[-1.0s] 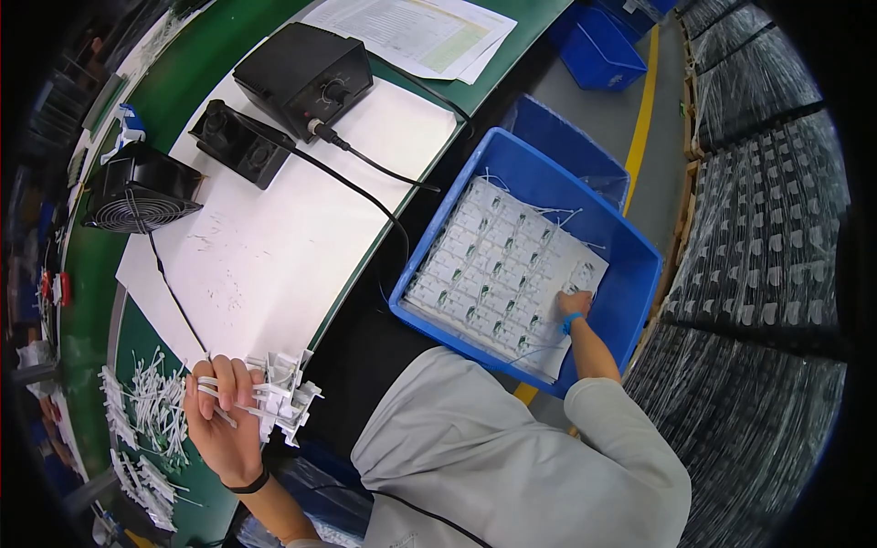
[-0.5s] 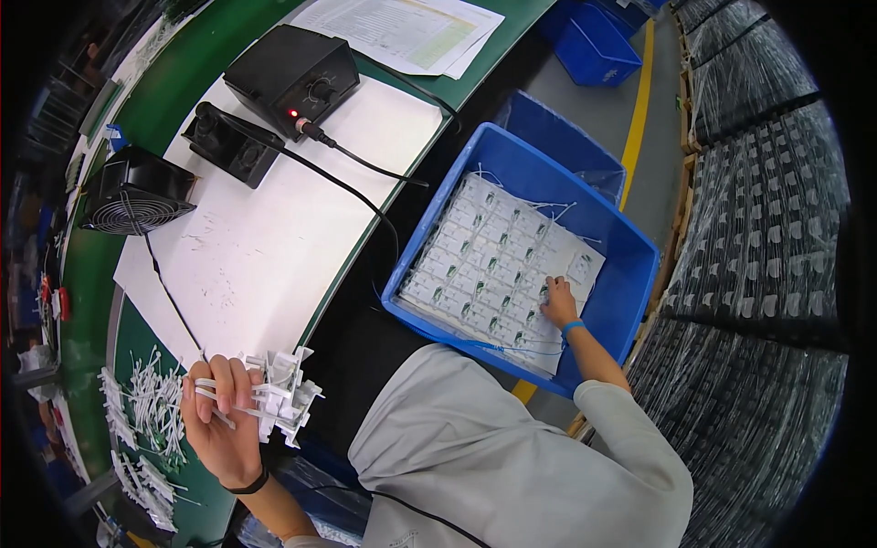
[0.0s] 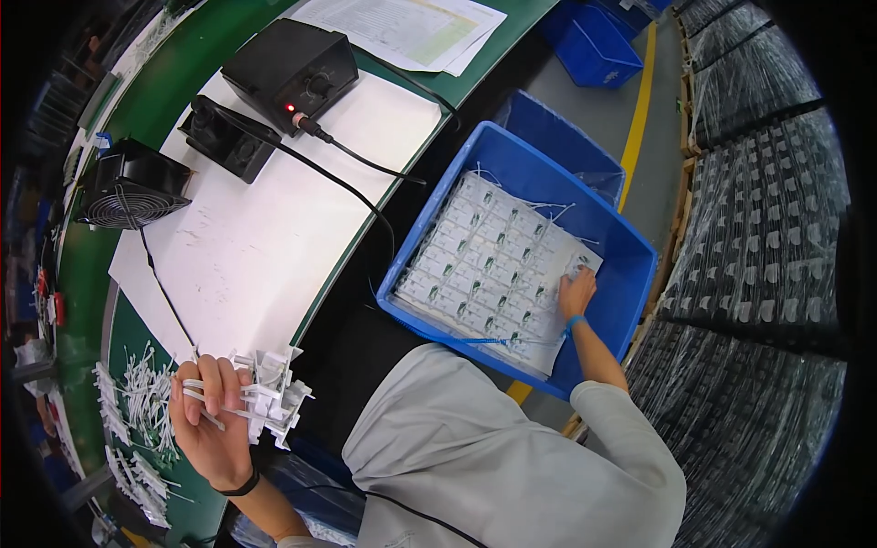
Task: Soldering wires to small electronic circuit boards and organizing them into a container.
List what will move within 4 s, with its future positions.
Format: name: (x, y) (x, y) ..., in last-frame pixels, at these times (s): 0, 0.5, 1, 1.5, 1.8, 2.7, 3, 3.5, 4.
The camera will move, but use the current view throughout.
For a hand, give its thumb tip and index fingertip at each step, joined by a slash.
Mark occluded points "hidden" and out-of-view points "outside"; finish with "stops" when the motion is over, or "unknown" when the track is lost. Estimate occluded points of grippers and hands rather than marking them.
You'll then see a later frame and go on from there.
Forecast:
bunch of white wired circuit board modules: (270, 393) (265, 383) (289, 389) (302, 395) (301, 395) (452, 286) (529, 262) (588, 294) (575, 305)
single white circuit board module: (581, 264) (576, 269) (562, 271) (569, 266) (563, 263) (551, 270) stops
left hand: (171, 372)/(193, 416) (160, 362)/(182, 409) (187, 363)/(208, 410) (204, 366)/(227, 413) (207, 365)/(229, 410) (473, 310)/(468, 325) (557, 295)/(546, 302) (528, 330)/(520, 320) (508, 334)/(496, 325)
right hand: (558, 278)/(573, 265) (570, 282)/(580, 265) (558, 284)/(565, 261) (566, 280)/(581, 262) (563, 274)/(574, 255) (597, 253)/(600, 237) (534, 298)/(553, 255) (586, 287)/(583, 284) (575, 350)/(574, 341)

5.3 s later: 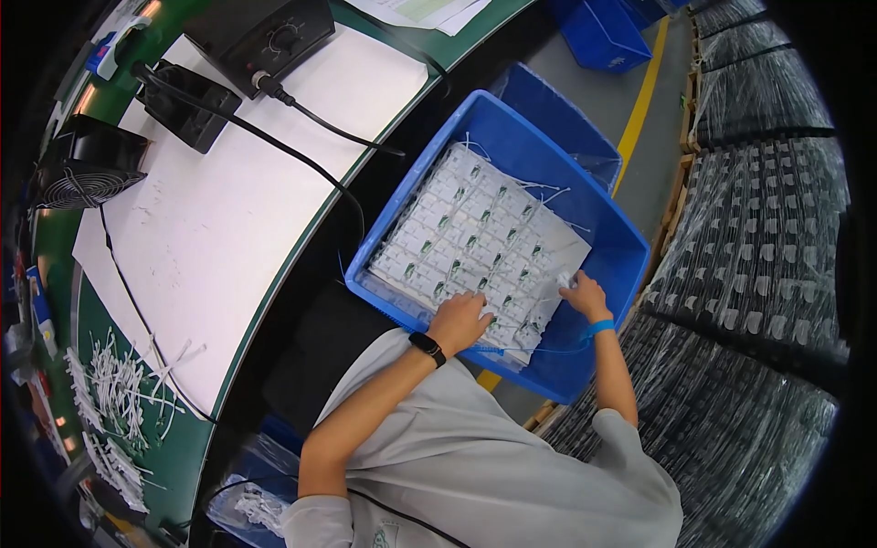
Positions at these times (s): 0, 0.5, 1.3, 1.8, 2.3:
bunch of white wired circuit board modules: (567, 281) (564, 237) (564, 237) (570, 245) (570, 260)
right hand: (561, 289)/(575, 276) (562, 241)/(565, 227) (563, 240)/(568, 224) (554, 236)/(569, 227) (571, 262)/(584, 254)

